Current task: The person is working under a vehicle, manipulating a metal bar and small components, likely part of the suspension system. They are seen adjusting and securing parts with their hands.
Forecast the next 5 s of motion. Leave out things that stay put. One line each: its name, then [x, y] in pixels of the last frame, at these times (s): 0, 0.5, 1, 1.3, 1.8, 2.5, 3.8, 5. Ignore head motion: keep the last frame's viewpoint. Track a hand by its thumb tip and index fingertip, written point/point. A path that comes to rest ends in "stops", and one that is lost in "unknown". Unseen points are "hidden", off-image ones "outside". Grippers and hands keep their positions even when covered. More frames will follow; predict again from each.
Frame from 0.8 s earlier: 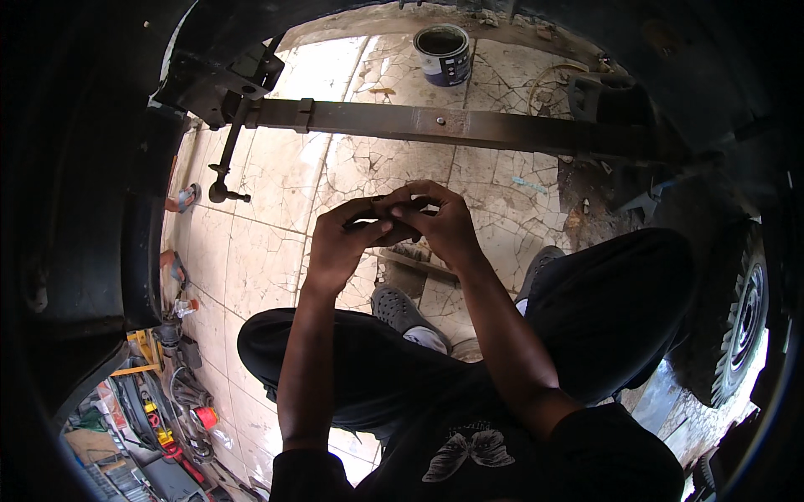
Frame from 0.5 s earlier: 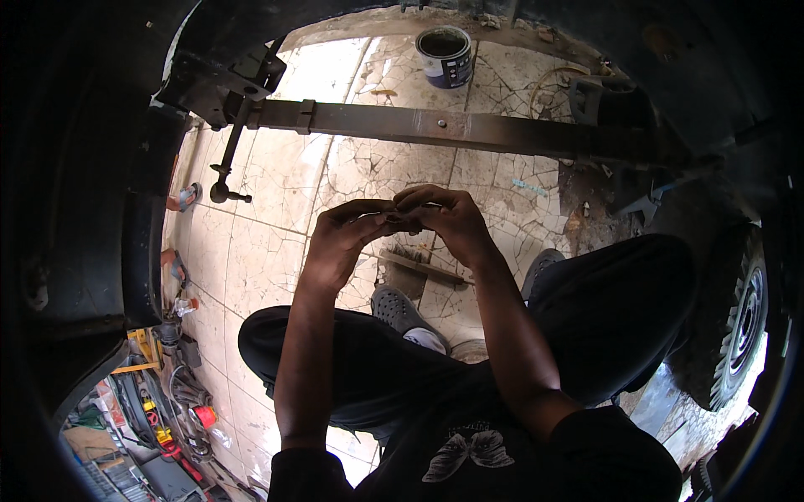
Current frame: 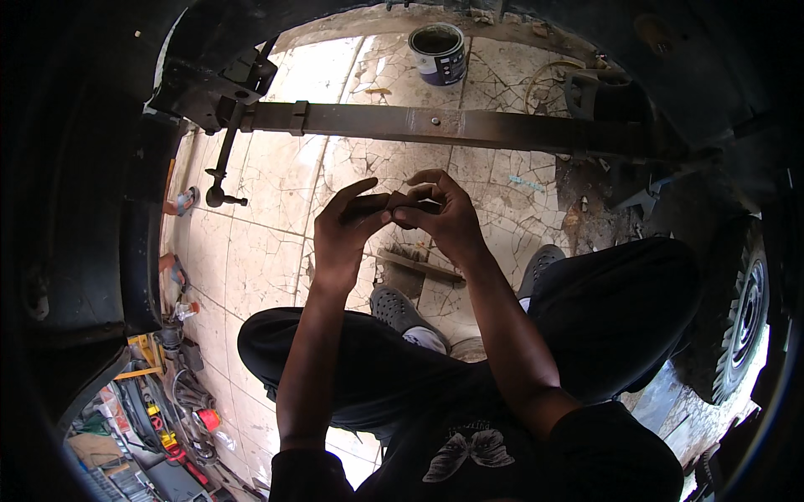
small folded piece of brown sandpaper: [398, 203] [386, 200] [402, 189] [412, 183] [423, 174] [443, 119] [462, 122] [468, 110]
left hand: [389, 214]/[379, 188] [376, 201]/[368, 179] [389, 194]/[387, 182] [400, 188]/[401, 180] [421, 164]/[429, 160] [463, 130]/[465, 123] [473, 134]/[483, 136] [475, 120]/[481, 119]
right hand: [397, 211]/[400, 188] [396, 209]/[396, 187] [406, 194]/[409, 184] [414, 191]/[417, 177] [439, 194]/[435, 163] [524, 183]/[550, 154] [545, 99]/[556, 86] [548, 96]/[558, 105]

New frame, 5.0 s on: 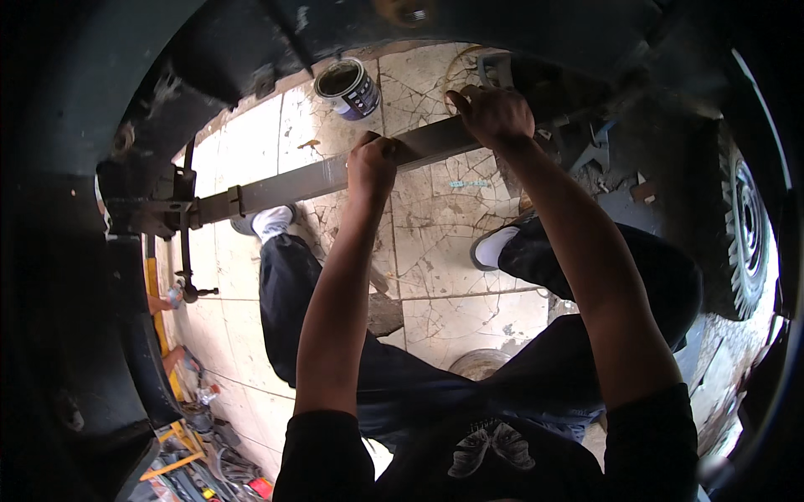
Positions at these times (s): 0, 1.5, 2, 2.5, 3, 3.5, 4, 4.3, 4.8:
small folded piece of brown sandpaper: [381, 141] [399, 138] [405, 142] [404, 142] [404, 142] [393, 128] [399, 128] [400, 127] hidden
left hand: [390, 147]/[396, 144] [397, 145]/[405, 139] [403, 149]/[414, 146] [400, 144]/[410, 141] [401, 150]/[412, 144] [395, 133]/[403, 129] [396, 133]/[404, 127] [397, 130]/[407, 125] [396, 136]/[404, 131]
right hand: [450, 97]/[467, 100] [454, 101]/[476, 112] [452, 100]/[476, 103] [453, 91]/[476, 97] [457, 94]/[475, 92] [452, 102]/[475, 111] [454, 101]/[477, 115] [454, 102]/[477, 114] [455, 109]/[472, 120]

